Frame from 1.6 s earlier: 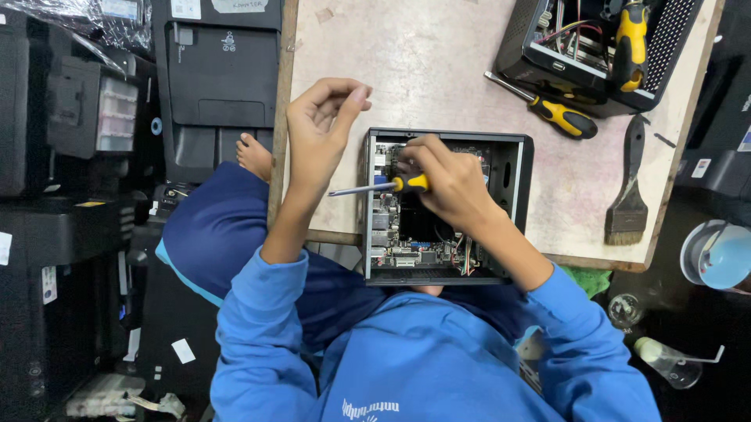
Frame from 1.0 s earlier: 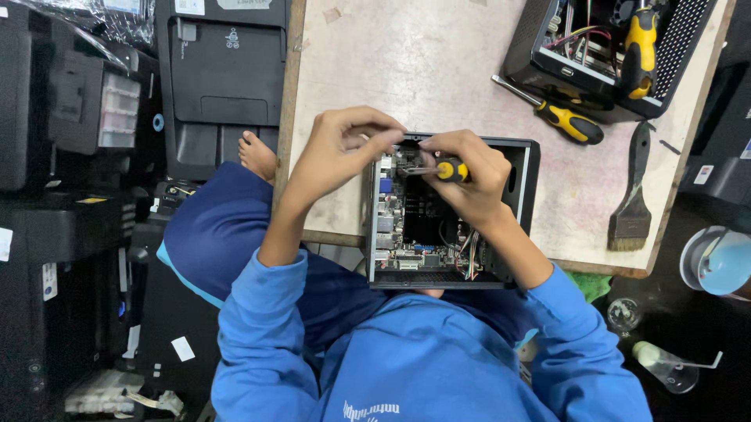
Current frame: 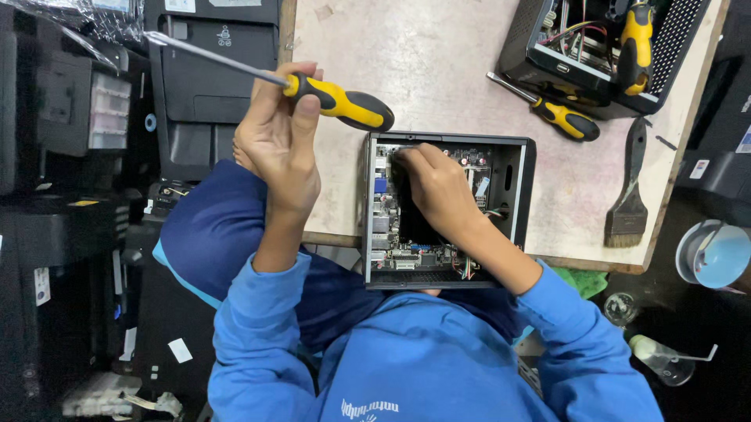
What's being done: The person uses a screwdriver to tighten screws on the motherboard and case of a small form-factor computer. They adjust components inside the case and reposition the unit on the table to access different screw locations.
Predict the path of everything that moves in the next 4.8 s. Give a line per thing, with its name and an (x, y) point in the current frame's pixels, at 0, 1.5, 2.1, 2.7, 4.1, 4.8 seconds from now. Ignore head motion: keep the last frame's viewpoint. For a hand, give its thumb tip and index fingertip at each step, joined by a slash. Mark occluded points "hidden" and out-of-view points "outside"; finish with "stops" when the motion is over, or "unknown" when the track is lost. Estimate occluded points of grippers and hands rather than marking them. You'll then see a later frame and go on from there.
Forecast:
yellow and black screwdriver: (299, 86) (511, 181) (457, 170) (448, 170) stops
left hand: (310, 95)/(311, 72) (318, 75)/(335, 86) (329, 81)/(344, 96) (329, 84)/(346, 97) stops
right hand: (410, 161)/(400, 157) (537, 168)/(538, 171) (458, 158)/(465, 162) (447, 161)/(458, 161) (445, 164)/(459, 163) (444, 168)/(457, 166)

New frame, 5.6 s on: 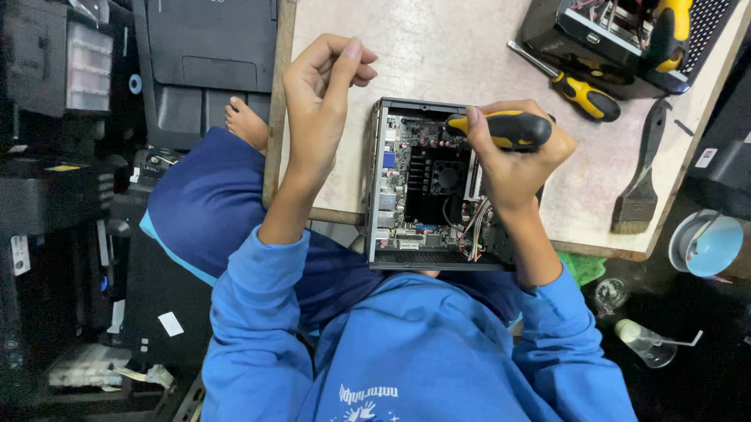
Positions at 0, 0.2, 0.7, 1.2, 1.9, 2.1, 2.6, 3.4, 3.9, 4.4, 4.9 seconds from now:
yellow and black screwdriver: (467, 123) (463, 125) (463, 154) (461, 159) (467, 154) (469, 154) (466, 156) (454, 149) (444, 118) (437, 117) hidden
left hand: (355, 46)/(371, 63) (363, 51)/(379, 67) (395, 126)/(406, 122) (392, 133)/(386, 143) (398, 139)/(401, 127) (396, 139)/(401, 128) (394, 140)/(398, 130) (395, 138)/(398, 131) (426, 143)/(434, 117) (417, 123)/(429, 116) (444, 124)/(443, 90)
right hand: (473, 105)/(481, 121) (469, 103)/(474, 118) (459, 146)/(472, 144) (458, 151)/(470, 149) (464, 154)/(476, 148) (466, 152)/(479, 147) (461, 156)/(472, 150) (440, 152)/(450, 139) (425, 127)/(456, 105) (433, 134)/(427, 94) (423, 107)/(452, 96)

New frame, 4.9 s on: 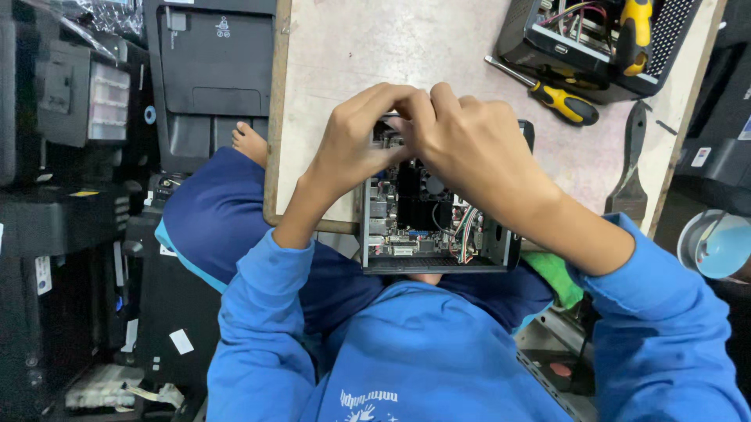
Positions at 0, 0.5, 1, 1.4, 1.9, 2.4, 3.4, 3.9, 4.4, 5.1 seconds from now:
yellow and black screwdriver: hidden hidden hidden hidden (410, 120) (388, 123) hidden hidden (507, 153) (512, 291)
left hand: (420, 132)/(415, 101) (420, 150)/(416, 68) (435, 154)/(415, 55) (407, 138)/(418, 60) (413, 138)/(420, 45) (406, 134)/(412, 46) (414, 113)/(420, 110) (403, 121)/(403, 124) (437, 102)/(434, 109) outside
right hand: (398, 117)/(423, 106) (385, 150)/(408, 77) (431, 107)/(426, 80) (405, 116)/(419, 73) (428, 144)/(417, 122) (422, 145)/(383, 150) (414, 133)/(405, 134) (418, 136)/(405, 129) (528, 169)/(531, 168) (497, 267)/(512, 282)

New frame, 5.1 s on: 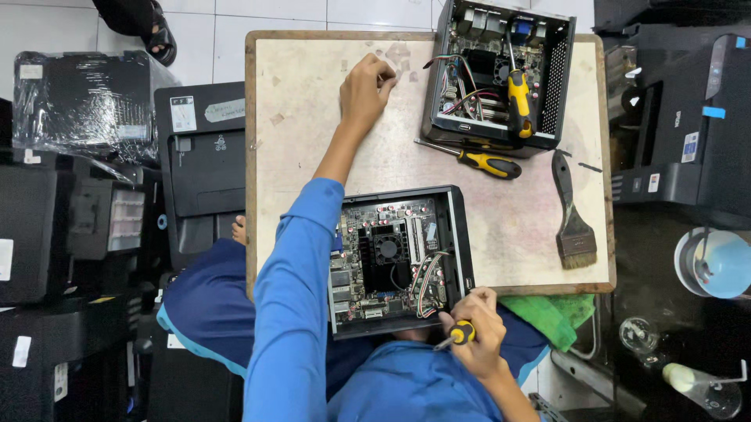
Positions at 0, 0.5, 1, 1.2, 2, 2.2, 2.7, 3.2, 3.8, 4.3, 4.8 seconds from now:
open black mini computer case with motherboard: (397, 261) (396, 260) (395, 256) (399, 246) (405, 246) (405, 246) (405, 246) (426, 252) (423, 264) stops
yellow and black screwdriver: (458, 335) (478, 303) (487, 312) (490, 292) (485, 362) (482, 369) (523, 367) (533, 257) (491, 199) (495, 318) (484, 296)
tiny metal screw: hidden hidden hidden hidden (437, 325) (442, 330) hidden hidden hidden (447, 297) (442, 293)
left hand: (394, 81)/(392, 84) (355, 172)/(353, 175) (309, 199)/(310, 204) (297, 255)/(300, 258) (432, 326)/(432, 335) (439, 331)/(442, 338) (416, 233)/(410, 198) (369, 233)/(350, 219) (373, 303)/(350, 286) (442, 300)/(445, 297) (436, 290)/(442, 289)
right hand: (441, 314)/(457, 327) (463, 277)/(486, 299) (461, 314)/(462, 321) (460, 291)/(462, 292) (441, 336)/(442, 326) (448, 341)/(447, 331) (491, 328)/(489, 329) (491, 249)/(492, 249) (461, 196)/(467, 198) (445, 299)/(451, 294) (450, 310)/(475, 296)

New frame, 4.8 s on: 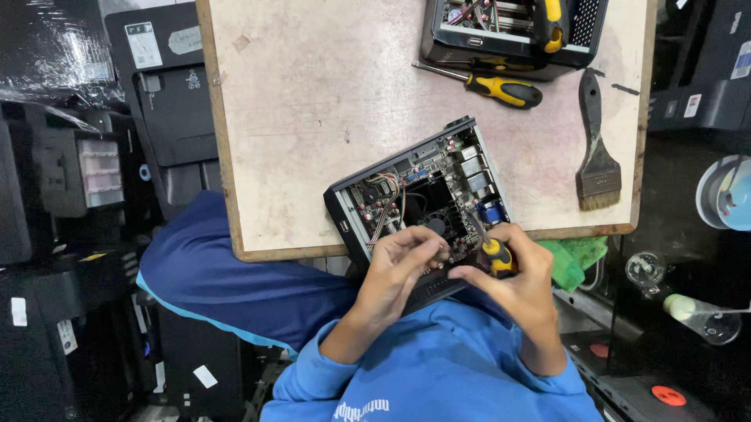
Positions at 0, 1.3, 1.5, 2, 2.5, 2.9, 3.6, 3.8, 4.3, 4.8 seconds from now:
yellow and black screwdriver: (493, 250) (468, 260) (468, 260) (530, 238) (527, 218) (494, 187) (469, 157) (466, 154) (508, 182) (440, 145)
tiny metal screw: (445, 246) (414, 216) (415, 214) hidden hidden hidden hidden hidden hidden hidden
left hand: (437, 243)/(445, 242) (407, 212)/(417, 211) (401, 210)/(420, 209) (377, 174)/(377, 160) (355, 193)/(353, 182) (356, 194)/(351, 187) (357, 195)/(350, 188) (356, 195)/(349, 188) (354, 196)/(350, 190) (359, 201)/(352, 195)
right hand: (453, 265)/(483, 249) (457, 271)/(461, 243) (456, 271)/(461, 242) (518, 245)/(529, 221) (518, 230)/(534, 210) (488, 198)/(500, 174) (472, 173)/(476, 147) (469, 171)/(472, 143) (535, 188)/(578, 169) (430, 149)/(464, 134)

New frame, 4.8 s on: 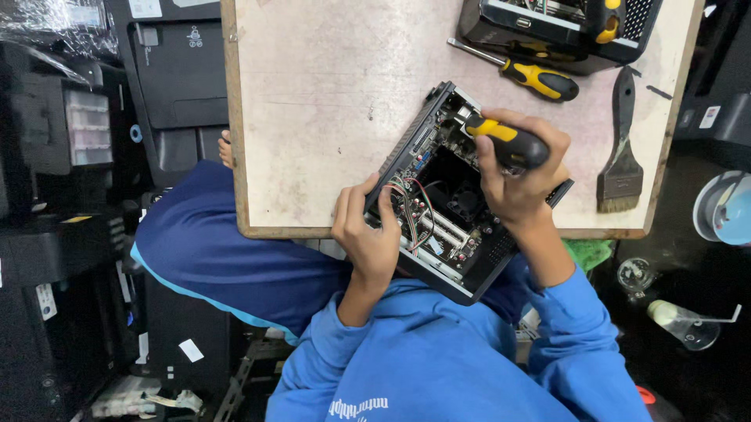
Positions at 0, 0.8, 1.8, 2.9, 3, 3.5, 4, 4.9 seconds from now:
yellow and black screwdriver: (488, 130) (491, 118) (489, 98) (488, 95) (483, 88) (488, 76) (497, 69) (493, 54)
left hand: (386, 183)/(379, 177) (385, 185)/(379, 175) (382, 185)/(379, 179) (485, 108)/(478, 81) (477, 99)/(482, 73) (475, 97)/(486, 66) (476, 93)/(481, 79) (470, 93)/(490, 38)
right hand: (477, 133)/(516, 121) (495, 108)/(526, 101) (482, 94)/(529, 78) (458, 118)/(490, 61) (504, 107)/(488, 79) (476, 84)/(504, 60) (457, 63)/(528, 51) (452, 53)/(519, 38)

